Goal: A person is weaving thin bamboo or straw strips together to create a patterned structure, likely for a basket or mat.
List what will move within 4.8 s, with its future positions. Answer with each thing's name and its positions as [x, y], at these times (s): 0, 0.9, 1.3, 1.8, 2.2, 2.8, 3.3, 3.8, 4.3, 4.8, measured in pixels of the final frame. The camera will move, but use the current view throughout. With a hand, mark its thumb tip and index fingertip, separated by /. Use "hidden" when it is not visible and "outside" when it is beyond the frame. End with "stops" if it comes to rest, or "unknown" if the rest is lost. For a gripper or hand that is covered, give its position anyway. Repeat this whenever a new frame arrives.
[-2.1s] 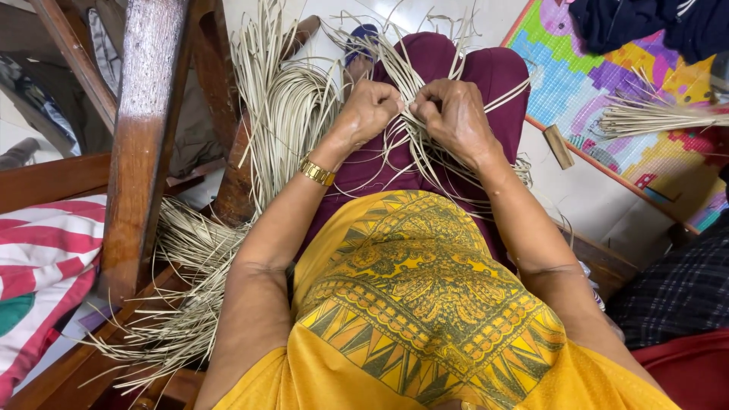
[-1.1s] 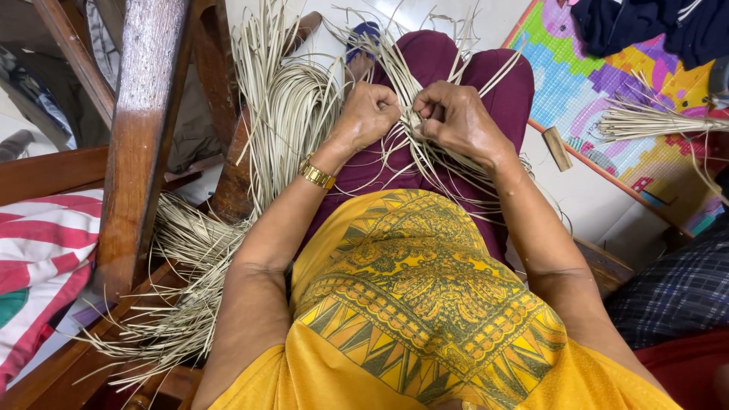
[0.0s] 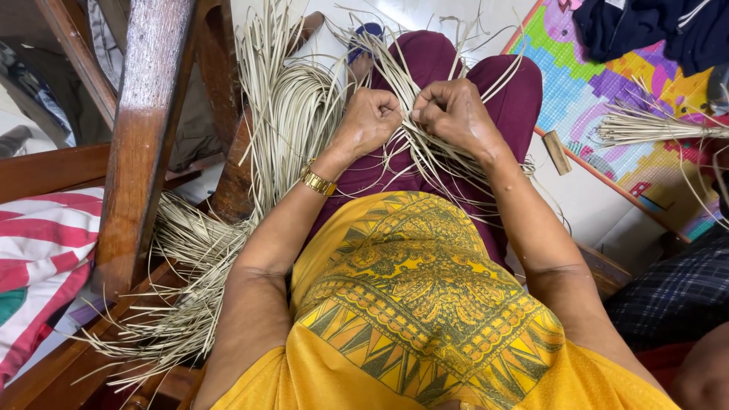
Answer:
left hand: [398, 116]/[404, 118] [393, 118]/[404, 119] [404, 119]/[404, 121] [397, 117]/[408, 118] [399, 120]/[405, 112] [400, 110]/[405, 116] [407, 105]/[406, 112] [404, 95]/[406, 105] [408, 82]/[408, 85] [335, 22]/outside
right hand: [421, 115]/[415, 116] [411, 119]/[404, 121] [413, 107]/[405, 103] [414, 133]/[411, 131] [416, 100]/[416, 98] [449, 108]/[454, 98] [422, 97]/[421, 96] [418, 135]/[419, 149] [410, 141]/[419, 165] [407, 138]/[412, 159]

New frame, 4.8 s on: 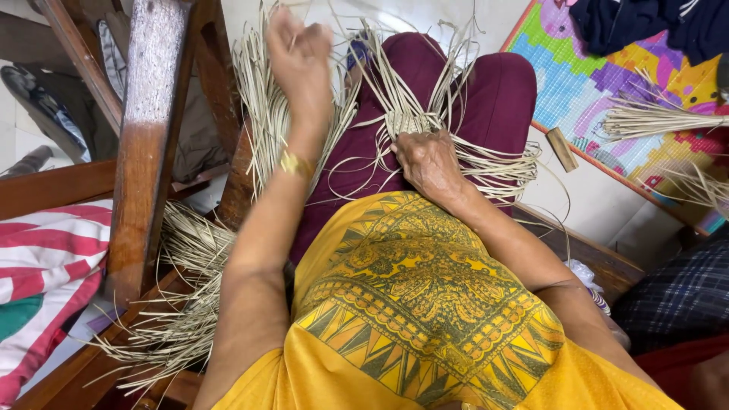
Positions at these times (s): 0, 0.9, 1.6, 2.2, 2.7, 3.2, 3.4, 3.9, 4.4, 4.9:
partly woven straw piece with loose ends: [411, 122] [432, 130] [429, 133] [412, 146] [414, 121] [417, 97] [419, 98] [437, 155] stops
single thin straw strip: hidden hidden hidden hidden hidden hidden hidden [521, 46] [540, 67] [516, 48]
left hand: [326, 31]/[301, 10] [421, 129]/[426, 108] [434, 135]/[437, 106] [414, 144]/[412, 127] [411, 145]/[413, 106] [415, 151]/[418, 118] [413, 152]/[417, 121] [448, 108]/[459, 71] [378, 84]/[398, 87] [384, 77]/[397, 74]
right hand: [404, 140]/[410, 161] [581, 100]/[572, 90] [521, 11]/outside [288, 33]/[274, 19] [273, 32]/[270, 37] [272, 43]/[270, 43] [266, 32]/[271, 33] outside [676, 47]/[679, 62] [604, 62]/[591, 59]

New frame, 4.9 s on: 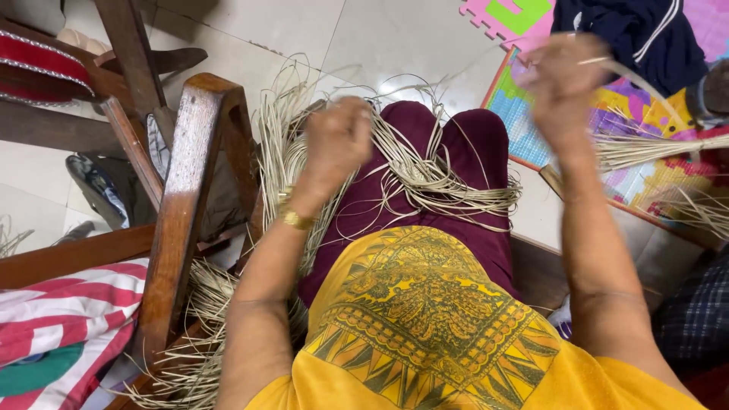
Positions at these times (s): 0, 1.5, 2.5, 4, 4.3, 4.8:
partly woven straw piece with loose ends: [412, 172] [412, 172] [412, 172] [412, 172] [397, 160] [397, 160]
single thin straw strip: [461, 72] [580, 37] [562, 68] [393, 144] [395, 150] hidden
left hand: [357, 110]/[367, 106] [217, 56]/[220, 67] [260, 111]/[266, 120] [383, 150]/[381, 161] [385, 154]/[392, 152] [387, 159]/[395, 160]
right hand: [543, 72]/[531, 71] [577, 55]/[572, 62] [669, 19]/[670, 34] [405, 129]/[407, 132] [406, 157]/[398, 147] [397, 144]/[391, 140]

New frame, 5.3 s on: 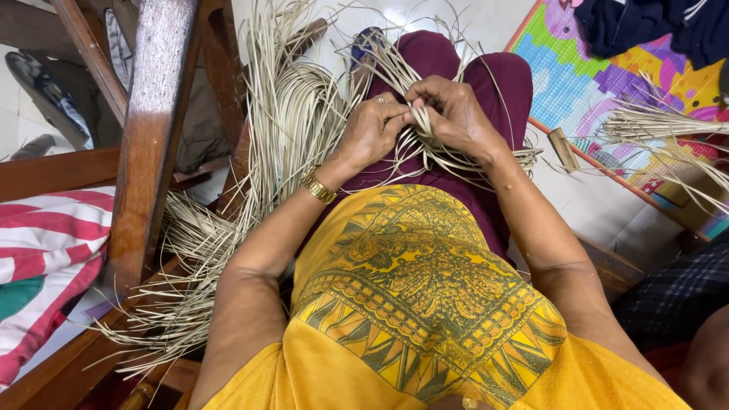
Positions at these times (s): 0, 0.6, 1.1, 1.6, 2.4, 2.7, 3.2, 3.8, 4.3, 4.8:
partly woven straw piece with loose ends: [418, 128] [408, 124] [410, 125] [416, 123] [414, 123] [415, 125] [419, 125] [422, 116] [420, 110] [414, 102]
left hand: [407, 119]/[411, 123] [399, 110]/[400, 114] [396, 116]/[403, 119] [398, 116]/[404, 114] [398, 115]/[403, 113] [396, 114]/[398, 116] [402, 105]/[392, 123] [399, 105]/[400, 111] [359, 25]/[368, 33] [421, 110]/[362, 58]
right hand: [407, 111]/[407, 103] [403, 105]/[402, 103] [409, 129]/[409, 136] [421, 105]/[420, 98] [415, 139]/[408, 119] [419, 123]/[423, 123] outside [392, 155]/[403, 139] [407, 132]/[406, 133] [408, 134]/[410, 139]

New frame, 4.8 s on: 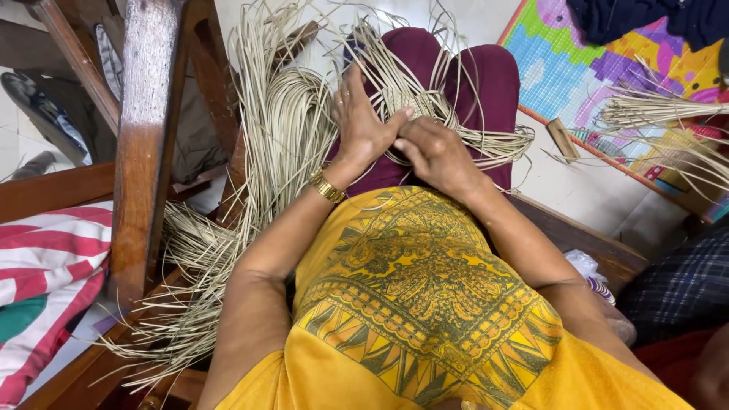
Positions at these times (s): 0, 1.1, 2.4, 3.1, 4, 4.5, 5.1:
partly woven straw piece with loose ends: [406, 105] [402, 110] [408, 107] [425, 107] stops
left hand: [413, 112]/[352, 63] [412, 122]/[370, 79] [388, 112]/[359, 73] [266, 84]/[279, 81] [283, 88]/[287, 87] [342, 2]/[331, 42] outside
right hand: [400, 137]/[403, 141] [424, 107]/[426, 111] [409, 86]/[413, 94] [482, 49]/[493, 50] [453, 60]/[462, 63] [346, 103]/[327, 65] outside

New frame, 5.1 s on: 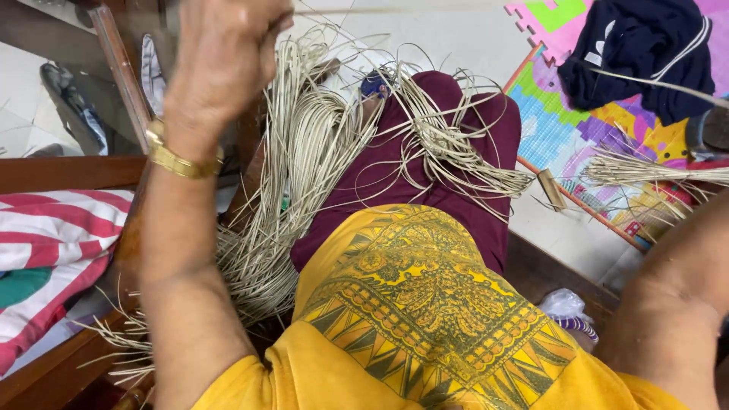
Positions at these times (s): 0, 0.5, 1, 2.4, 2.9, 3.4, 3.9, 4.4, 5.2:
partly woven straw piece with loose ends: [439, 137] [439, 137] [439, 137] [439, 137] [439, 137] [439, 137] [428, 132] [425, 133] [423, 143]
single thin straw strip: [655, 82] [430, 96] [373, 49] [378, 18] [420, 29] [406, 51] [395, 69] [400, 120] [422, 126]
left hand: [281, 20]/[294, 19] [425, 96]/[422, 102] [123, 14]/[115, 32] [400, 11]/[414, 27] outside unknown
right hand: [598, 48]/[596, 43] [436, 107]/[422, 100] [590, 90]/[583, 82] [458, 73]/[450, 79] [607, 39]/[604, 44] unknown

